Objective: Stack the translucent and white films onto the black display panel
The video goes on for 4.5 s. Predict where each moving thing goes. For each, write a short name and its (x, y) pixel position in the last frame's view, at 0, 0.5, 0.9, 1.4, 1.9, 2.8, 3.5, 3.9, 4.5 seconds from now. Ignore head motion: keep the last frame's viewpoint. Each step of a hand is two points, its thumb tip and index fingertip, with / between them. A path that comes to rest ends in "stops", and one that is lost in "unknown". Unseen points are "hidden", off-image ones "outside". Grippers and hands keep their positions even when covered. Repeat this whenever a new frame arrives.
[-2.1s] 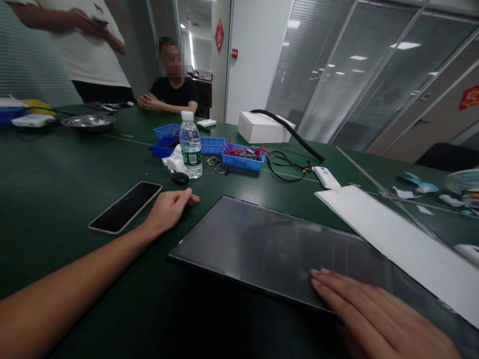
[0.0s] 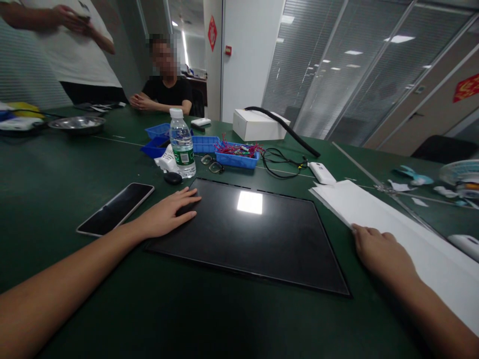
translucent film: hidden hidden hidden hidden (407, 239) (283, 231) (280, 232) (277, 227) (263, 225)
right hand: (354, 235)/(354, 227) (358, 237)/(355, 226) (357, 236)/(354, 225) (357, 236)/(354, 225) (357, 238)/(354, 226) (303, 273)/(283, 257) (324, 250)/(315, 240) (317, 251)/(309, 241) (306, 270)/(294, 248)

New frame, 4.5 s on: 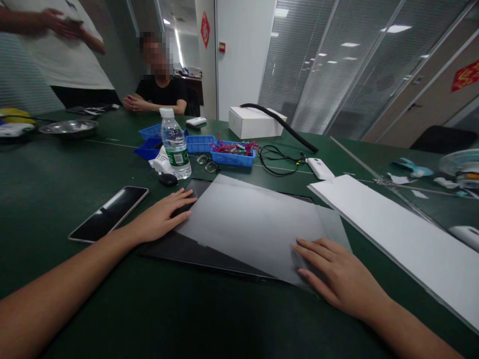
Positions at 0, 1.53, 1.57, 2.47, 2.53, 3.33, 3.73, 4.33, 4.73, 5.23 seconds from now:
translucent film: (260, 224) (246, 238) stops
white film: (397, 231) (397, 231) (397, 231) (397, 231) (397, 231) (400, 230) (399, 234) (351, 233) (292, 228) (282, 231)
right hand: (304, 269)/(292, 248) (312, 253)/(300, 240) (313, 252)/(300, 240) unknown

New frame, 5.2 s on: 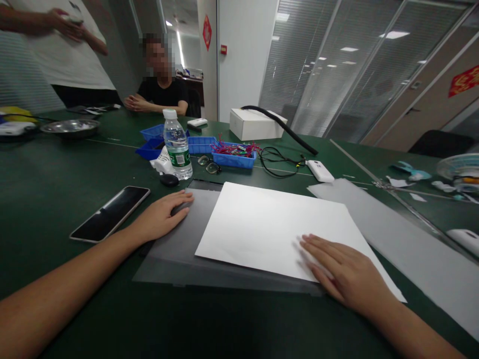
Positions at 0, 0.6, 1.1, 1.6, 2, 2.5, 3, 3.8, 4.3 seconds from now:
white film: (284, 231) (271, 233) (265, 236) (253, 233) (247, 233) stops
right hand: (313, 263)/(301, 244) (326, 236)/(329, 224) (326, 236)/(330, 222) (322, 241)/(319, 226) (318, 245)/(311, 232) (319, 246)/(310, 235) (309, 290)/(291, 260) stops

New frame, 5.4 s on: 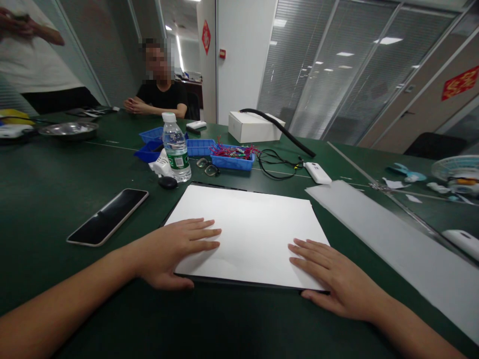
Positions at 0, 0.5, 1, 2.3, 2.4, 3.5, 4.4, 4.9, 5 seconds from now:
left hand: (188, 285)/(222, 247) (189, 277)/(221, 246) (190, 272)/(218, 247) (188, 248)/(205, 227) (190, 234)/(203, 219) (193, 221)/(200, 208) (197, 225)/(200, 208) stops

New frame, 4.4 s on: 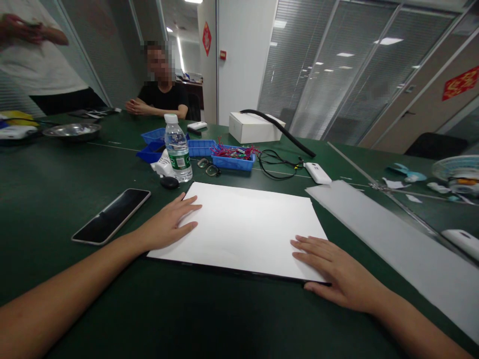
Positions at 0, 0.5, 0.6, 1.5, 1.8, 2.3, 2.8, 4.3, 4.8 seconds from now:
translucent film: (395, 237) (395, 237) (395, 237) (395, 237) (396, 241) (397, 237) (390, 242) (359, 238) (332, 232)
right hand: (309, 285)/(291, 256) (308, 285)/(291, 255) (308, 285)/(291, 256) (346, 230)/(352, 223) (350, 229)/(350, 226) (357, 227)/(358, 230) (348, 227)/(354, 235) (328, 241)/(329, 241) (316, 253)/(314, 246)

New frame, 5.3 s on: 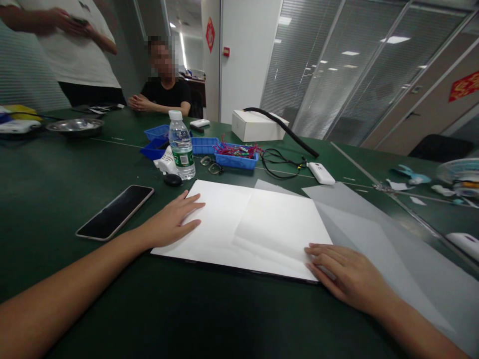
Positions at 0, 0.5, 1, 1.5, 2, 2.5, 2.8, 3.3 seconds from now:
translucent film: (321, 232) (321, 232) (320, 232) (319, 231) (319, 232) (319, 232) (313, 235) (307, 232)
right hand: (314, 266)/(310, 263) (315, 266)/(310, 262) (315, 265)/(309, 261) (315, 266)/(310, 260) (315, 265)/(309, 260) (315, 265)/(308, 260) (315, 270)/(306, 265) (322, 252)/(314, 237)

